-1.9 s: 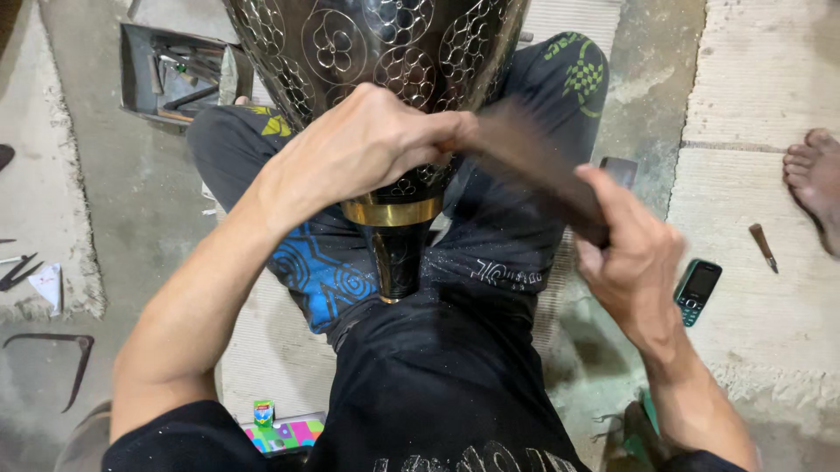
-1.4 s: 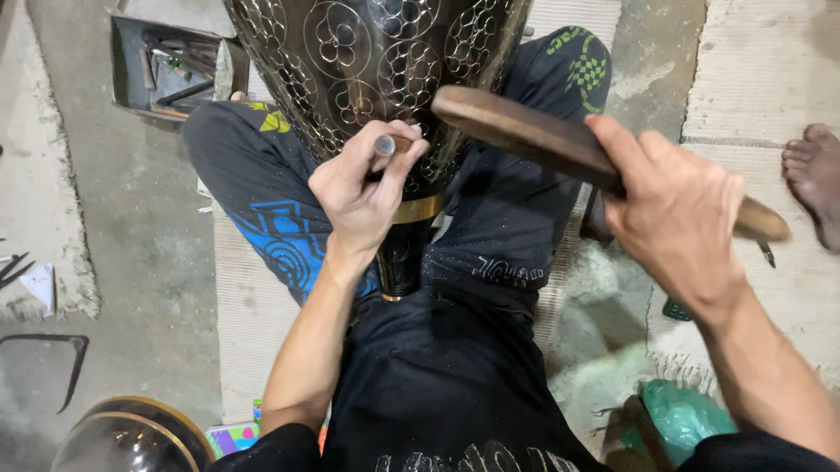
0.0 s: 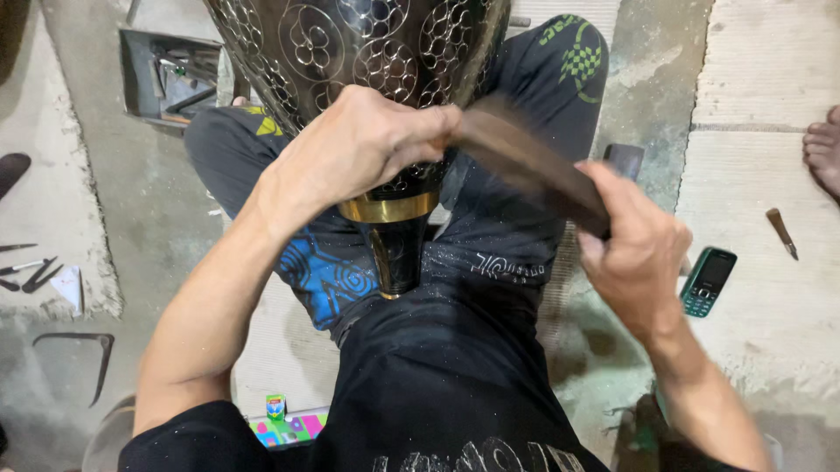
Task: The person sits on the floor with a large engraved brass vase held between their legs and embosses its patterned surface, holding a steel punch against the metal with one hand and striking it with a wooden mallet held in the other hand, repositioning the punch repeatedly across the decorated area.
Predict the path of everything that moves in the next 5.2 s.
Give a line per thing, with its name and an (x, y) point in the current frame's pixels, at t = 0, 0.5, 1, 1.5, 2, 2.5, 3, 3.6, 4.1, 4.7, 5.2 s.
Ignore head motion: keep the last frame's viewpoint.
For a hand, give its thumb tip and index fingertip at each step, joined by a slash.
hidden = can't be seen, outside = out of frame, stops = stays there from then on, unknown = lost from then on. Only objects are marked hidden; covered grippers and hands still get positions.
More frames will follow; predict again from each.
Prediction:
steel punch with orange-brown handle: (444, 138) (471, 141) (480, 130) (479, 129) (432, 128) (379, 146) hidden hidden (470, 90) (489, 120) (477, 106)
flat wooden mallet stick: (545, 173) (540, 219) (559, 186) (620, 177) (589, 158) (589, 124) (536, 157) (595, 132) (595, 155) (558, 180) (626, 154)
left hand: (446, 159)/(456, 133) (458, 141)/(498, 128) (461, 140)/(506, 123) (462, 140)/(499, 115) (436, 137)/(450, 102) (410, 131)/(382, 125) (413, 153)/(400, 134) (432, 135)/(431, 117) (461, 123)/(475, 85) (470, 126)/(504, 112) (461, 125)/(491, 95)
right hand: (585, 206)/(604, 168) (541, 244)/(563, 204) (540, 219)/(566, 179) (564, 215)/(592, 179) (617, 172)/(610, 130) (629, 133)/(602, 94) (641, 141)/(580, 83) (631, 151)/(629, 105) (572, 203)/(593, 158) (559, 199)/(598, 158) (600, 179)/(626, 135)

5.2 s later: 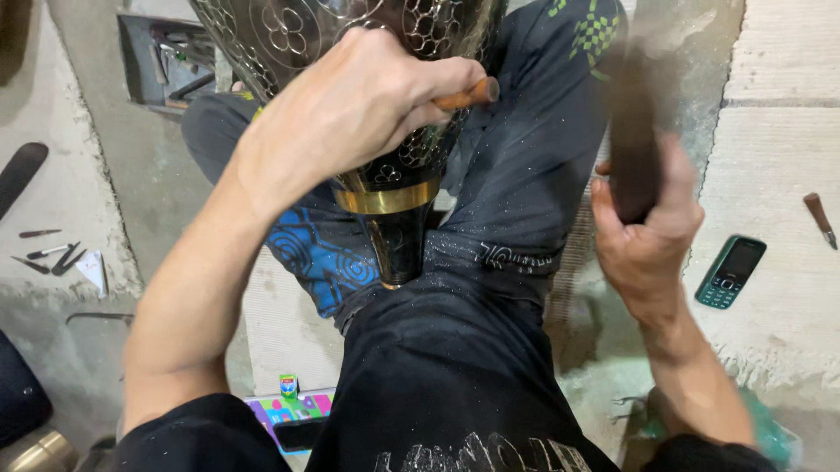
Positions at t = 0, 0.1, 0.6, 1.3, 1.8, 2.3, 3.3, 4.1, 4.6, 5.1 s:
steel punch with orange-brown handle: (463, 96) (446, 98) (418, 87) (361, 131) hidden hidden (481, 89) (439, 73) (326, 86) (223, 98)
flat wooden mallet stick: (635, 144) (577, 135) (605, 101) (573, 99) (572, 122) (575, 126) (609, 139) (606, 113) (561, 103) (614, 63)
left hand: (447, 117)/(478, 84) (443, 117)/(456, 86) (419, 111)/(421, 75) (392, 113)/(354, 101) (398, 121)/(375, 112) (400, 133)/(383, 118) (450, 113)/(482, 84) (424, 98)/(445, 60) (385, 119)/(376, 102) (270, 78)/(220, 81)
right hand: (606, 171)/(635, 122) (619, 166)/(638, 116) (662, 126)/(654, 62) (642, 112)/(577, 37) (634, 92)/(550, 39) (652, 106)/(575, 49) (541, 174)/(586, 125) (614, 132)/(648, 86) (674, 126)/(587, 51) (571, 138)/(626, 40)

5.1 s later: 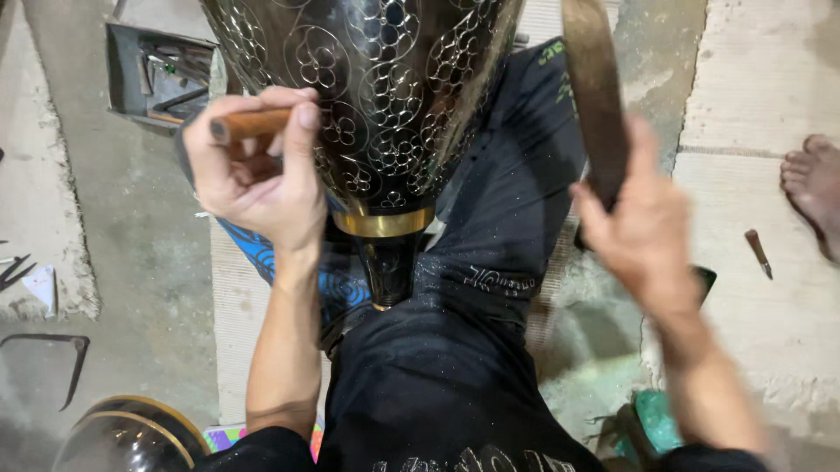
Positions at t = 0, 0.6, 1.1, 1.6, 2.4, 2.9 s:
steel punch with orange-brown handle: (256, 123) (198, 130) (199, 207) (209, 200) (399, 98) (469, 117)
flat wooden mallet stick: (598, 111) (481, 248) (481, 248) (481, 248) (473, 236) (563, 186)
teal keypad mobile phone: (702, 285) (685, 278) (551, 356) hidden hidden hidden
left hand: (302, 107)/(255, 107) (230, 97)/(182, 101) (208, 191)/(213, 187) (219, 188)/(224, 184) (415, 135)/(406, 76) (450, 141)/(478, 103)
right hand: (569, 176)/(620, 97) (659, 255)/(721, 228) (528, 356)/(529, 333) (497, 356)/(499, 349) (439, 233)/(467, 188) (515, 222)/(530, 206)

